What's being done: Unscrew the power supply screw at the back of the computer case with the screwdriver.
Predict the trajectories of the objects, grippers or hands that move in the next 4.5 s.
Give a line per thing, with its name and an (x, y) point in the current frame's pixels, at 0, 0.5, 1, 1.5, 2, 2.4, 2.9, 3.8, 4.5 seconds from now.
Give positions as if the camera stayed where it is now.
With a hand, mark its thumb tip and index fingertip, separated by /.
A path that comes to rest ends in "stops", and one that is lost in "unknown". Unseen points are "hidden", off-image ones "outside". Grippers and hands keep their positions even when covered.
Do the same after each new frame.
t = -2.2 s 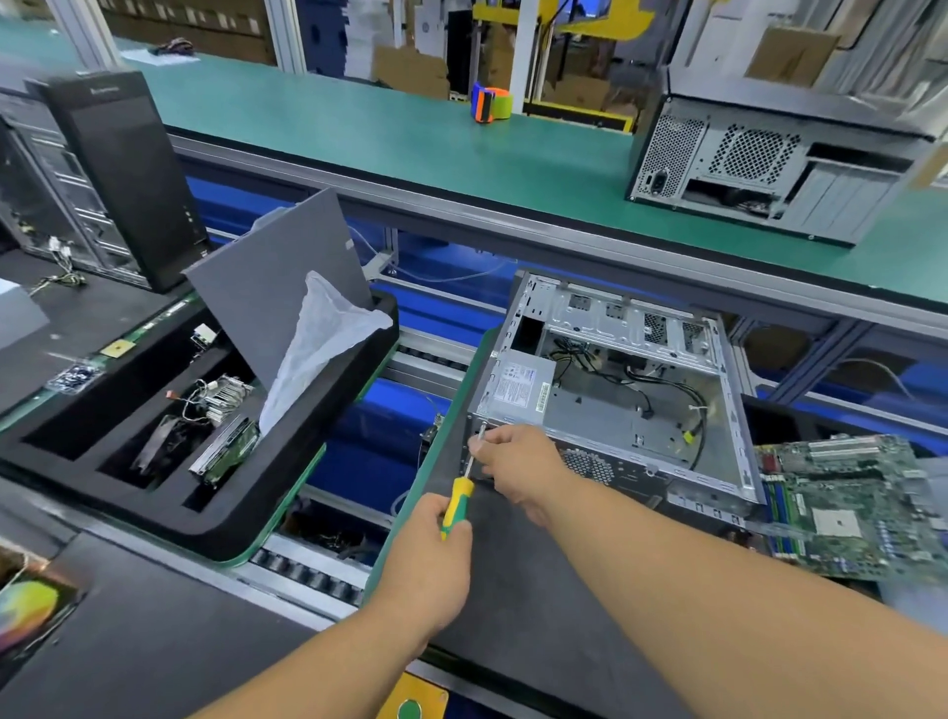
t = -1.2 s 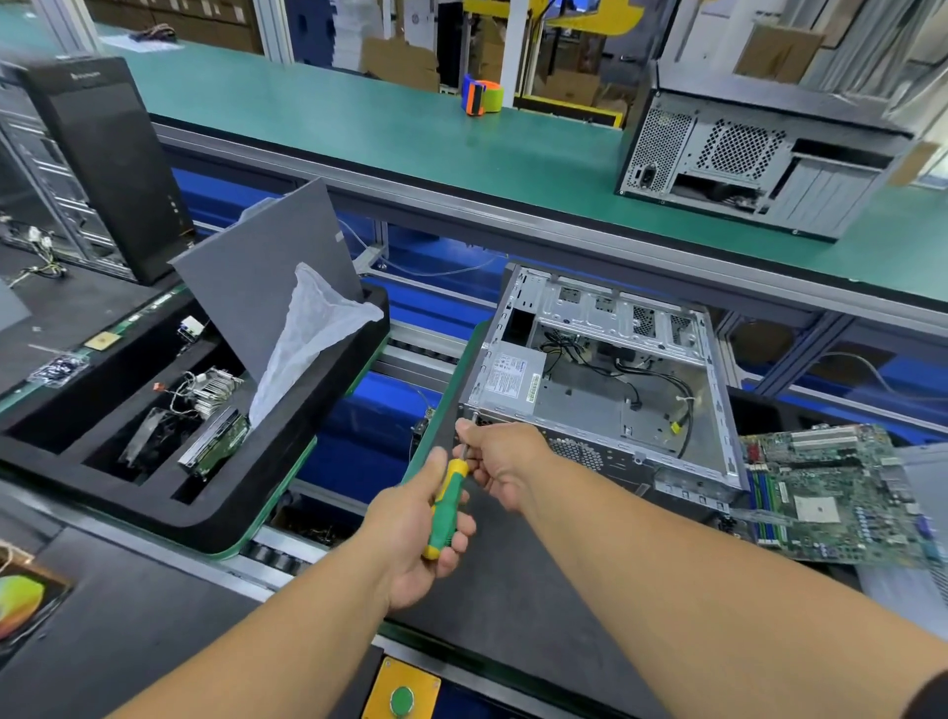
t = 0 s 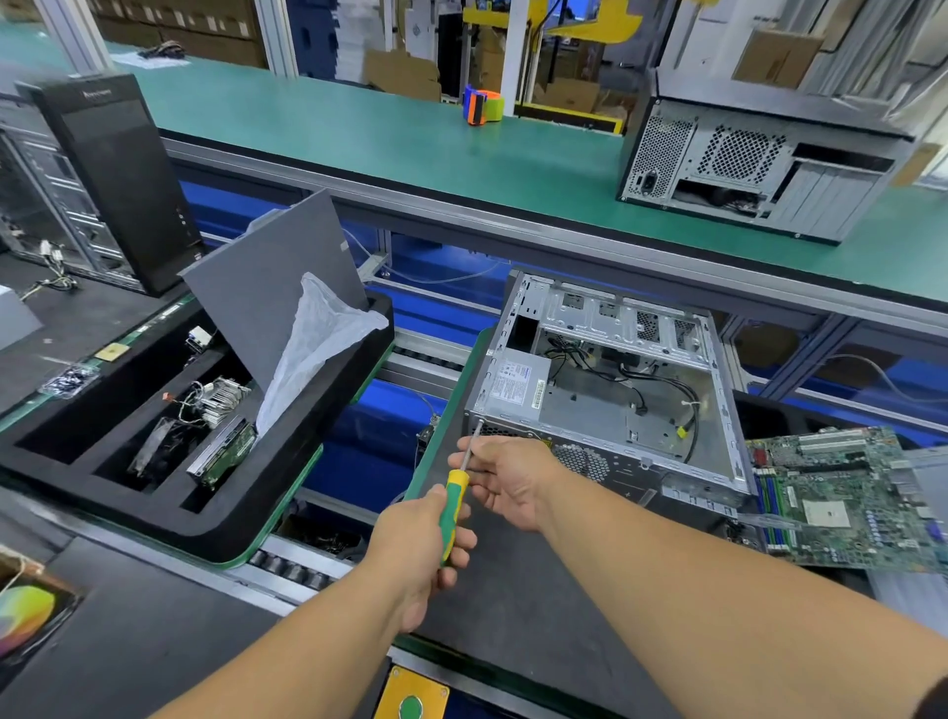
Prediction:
green and yellow screwdriver: (455, 494) (453, 492) (452, 493) (453, 486) (451, 488) (451, 492) (489, 504) (506, 507) (513, 507)
left hand: (438, 486)/(466, 513) (440, 481)/(460, 508) (447, 489)/(465, 517) (449, 485)/(452, 506) (459, 495)/(459, 504) (457, 500)/(456, 511) (491, 517)/(486, 530) (511, 518)/(500, 522) (528, 494)/(530, 520)
right hand: (473, 449)/(456, 449) (466, 438)/(452, 449) (475, 438)/(448, 447) (468, 430)/(455, 447) (466, 428)/(458, 434) (471, 430)/(461, 431) (545, 478)/(528, 468) (525, 451)/(502, 449) (511, 447)/(509, 462)

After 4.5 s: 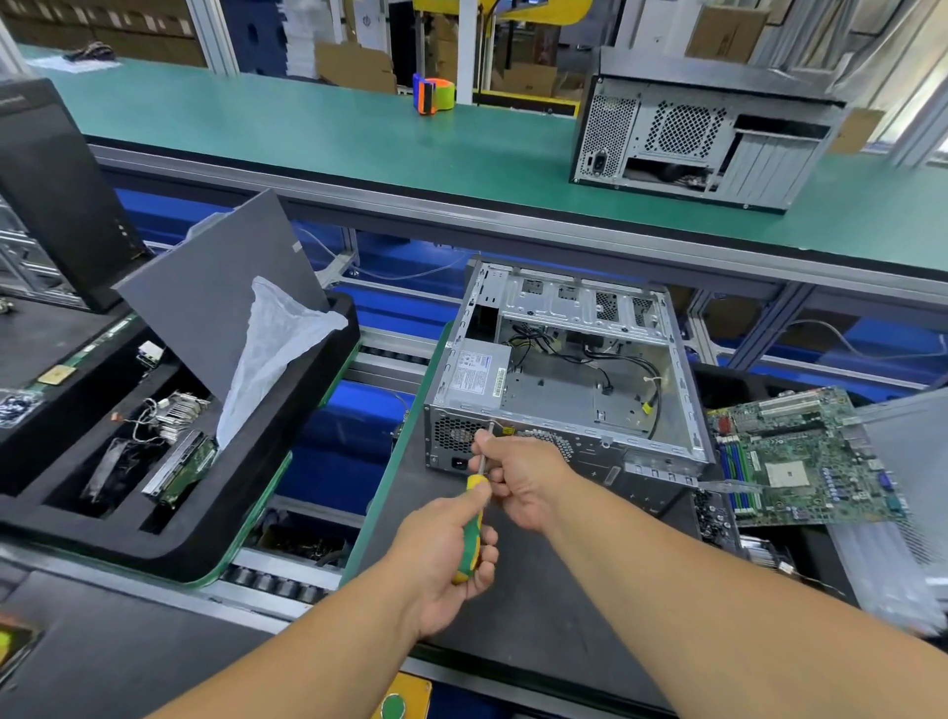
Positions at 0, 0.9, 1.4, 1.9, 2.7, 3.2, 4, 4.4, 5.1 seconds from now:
green and yellow screwdriver: (476, 497) (474, 498) (474, 493) (470, 496) (472, 501) (472, 500) (465, 503) (438, 512) (417, 524)
left hand: (489, 483)/(494, 508) (463, 488)/(494, 530) (478, 494)/(486, 523) (484, 503)/(484, 528) (454, 488)/(500, 531) (452, 488)/(498, 529) (460, 507)/(464, 526) (436, 521)/(433, 541) (416, 545)/(420, 546)
right hand: (474, 437)/(472, 453) (486, 438)/(466, 454) (476, 433)/(475, 453) (472, 435)/(472, 455) (482, 439)/(474, 450) (482, 440)/(467, 455) (480, 440)/(478, 437) (521, 485)/(503, 476) (424, 484)/(422, 484)

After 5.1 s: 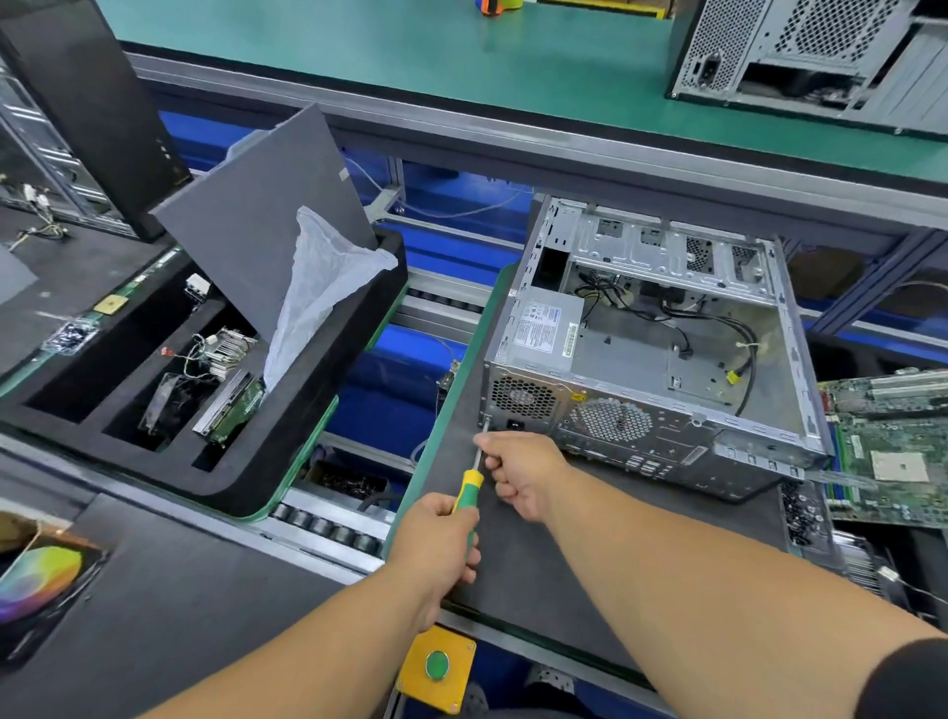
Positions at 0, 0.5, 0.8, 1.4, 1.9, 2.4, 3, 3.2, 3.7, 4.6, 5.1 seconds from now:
green and yellow screwdriver: (470, 488) (463, 487) (467, 487) (464, 484) (461, 489) (462, 487) (469, 491) (465, 492) (454, 491) (438, 497) (479, 502)
left hand: (469, 509)/(472, 511) (466, 503)/(457, 509) (460, 483)/(472, 503) (464, 484)/(470, 507) (448, 484)/(468, 522) (454, 487)/(462, 521) (467, 503)/(457, 521) (458, 497)/(465, 518) (448, 485)/(466, 522) (430, 496)/(445, 532) (472, 523)/(476, 546)
right hand: (477, 444)/(475, 444) (484, 440)/(467, 444) (472, 435)/(467, 451) (469, 437)/(475, 449) (477, 438)/(466, 450) (479, 435)/(469, 449) (474, 431)/(473, 448) (471, 434)/(467, 450) (478, 431)/(477, 433) (455, 445)/(456, 455) (538, 478)/(537, 477)

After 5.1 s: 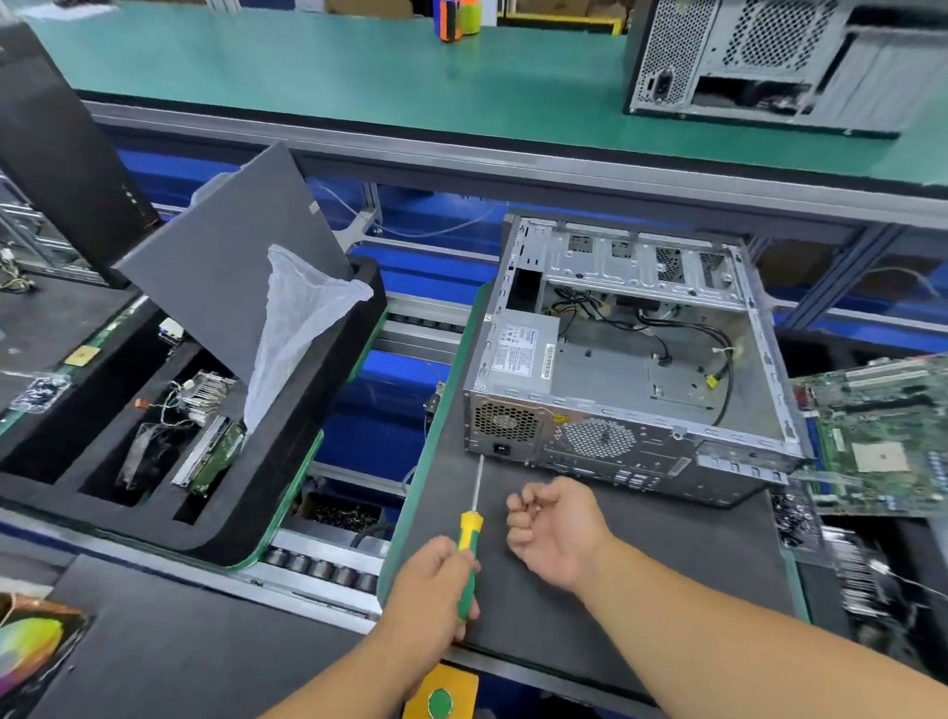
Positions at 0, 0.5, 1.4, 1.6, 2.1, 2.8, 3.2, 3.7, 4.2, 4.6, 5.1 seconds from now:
green and yellow screwdriver: (470, 534) (527, 535) (520, 536) (517, 533) (516, 534) (512, 533) (511, 534) (518, 534) (520, 537) (514, 540) (534, 561)
left hand: (464, 555)/(469, 580) (535, 555)/(525, 573) (543, 565)/(512, 556) (515, 547)/(515, 562) (536, 568)/(508, 569) (508, 549)/(519, 576) (530, 560)/(513, 582) (521, 544)/(522, 577) (514, 544)/(530, 577) (516, 566)/(510, 582) (517, 588)/(503, 603)
right hand: (527, 502)/(527, 501) (527, 481)/(517, 489) (519, 474)/(517, 494) (518, 485)/(519, 505) (505, 491)/(520, 503) (508, 484)/(520, 508) (502, 494)/(526, 507) (506, 489)/(522, 506) (506, 491)/(520, 510) (511, 480)/(519, 508) (576, 481)/(565, 505)

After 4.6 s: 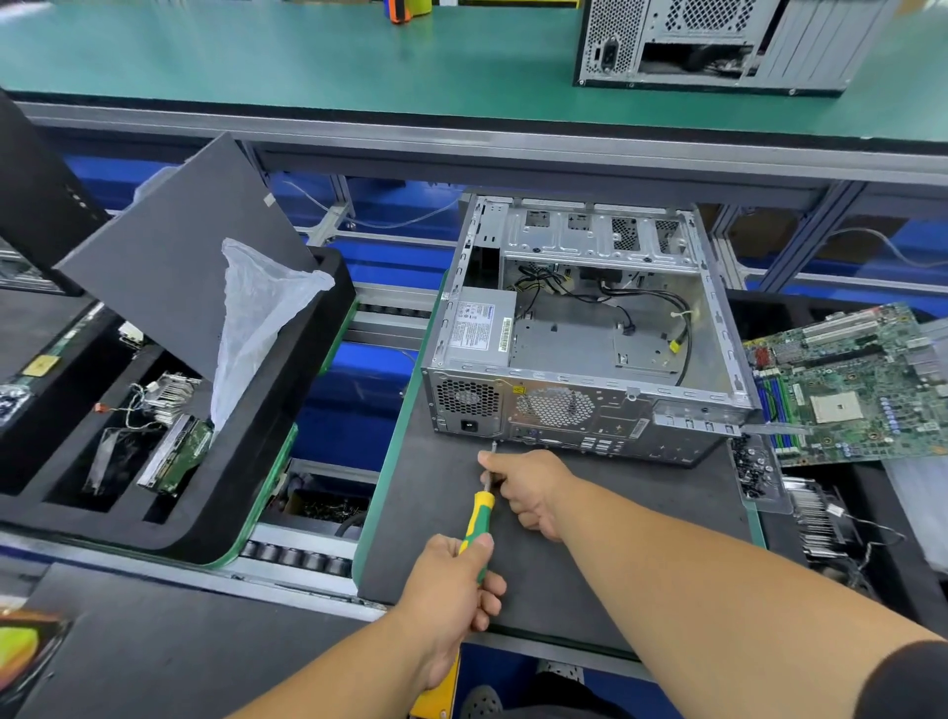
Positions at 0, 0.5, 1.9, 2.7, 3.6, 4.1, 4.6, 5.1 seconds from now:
green and yellow screwdriver: (481, 511) (500, 529) (728, 513) (727, 513) (751, 455) (652, 350) (628, 525) (638, 523)
left hand: (484, 536)/(479, 553) (485, 557)/(472, 572) (754, 537)/(731, 554) (754, 536)/(739, 555) (794, 481)/(747, 499) (676, 363)/(695, 352) (503, 487)/(505, 506) (469, 332)/(463, 381)
right hand: (479, 455)/(487, 482) (542, 452)/(532, 475) (807, 482)/(782, 459) (835, 420)/(801, 398) (861, 409)/(857, 378) (652, 314)/(645, 351) (615, 540)/(630, 510) (535, 299)/(532, 285)

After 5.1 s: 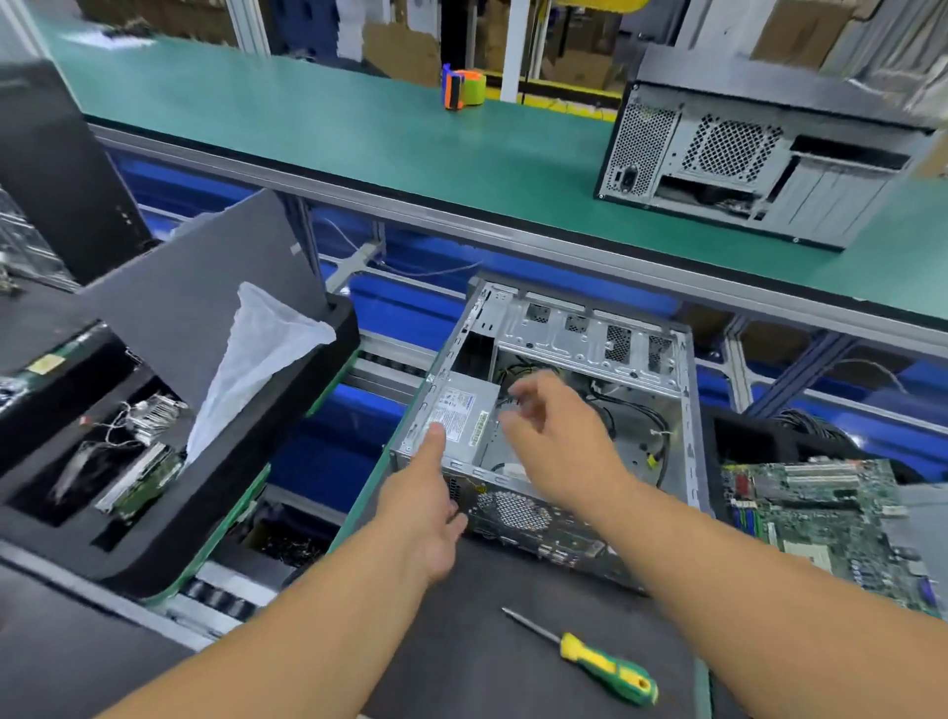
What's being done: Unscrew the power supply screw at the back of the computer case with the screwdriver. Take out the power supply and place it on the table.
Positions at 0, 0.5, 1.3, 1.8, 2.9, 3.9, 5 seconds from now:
gray metal power supply: (458, 418) (457, 415) (466, 401) (464, 403) (467, 399) (464, 395) (473, 405)
left hand: (440, 426)/(430, 465) (457, 451)/(439, 455) (455, 451)/(462, 444) (451, 428)/(456, 445) (447, 439)/(455, 450) (446, 446)/(452, 451) (451, 446)/(458, 451)
right hand: (505, 411)/(506, 395) (447, 413)/(492, 371) (476, 403)/(499, 358) (472, 409)/(500, 358) (462, 465)/(512, 359) (460, 458)/(504, 349) (467, 456)/(465, 350)

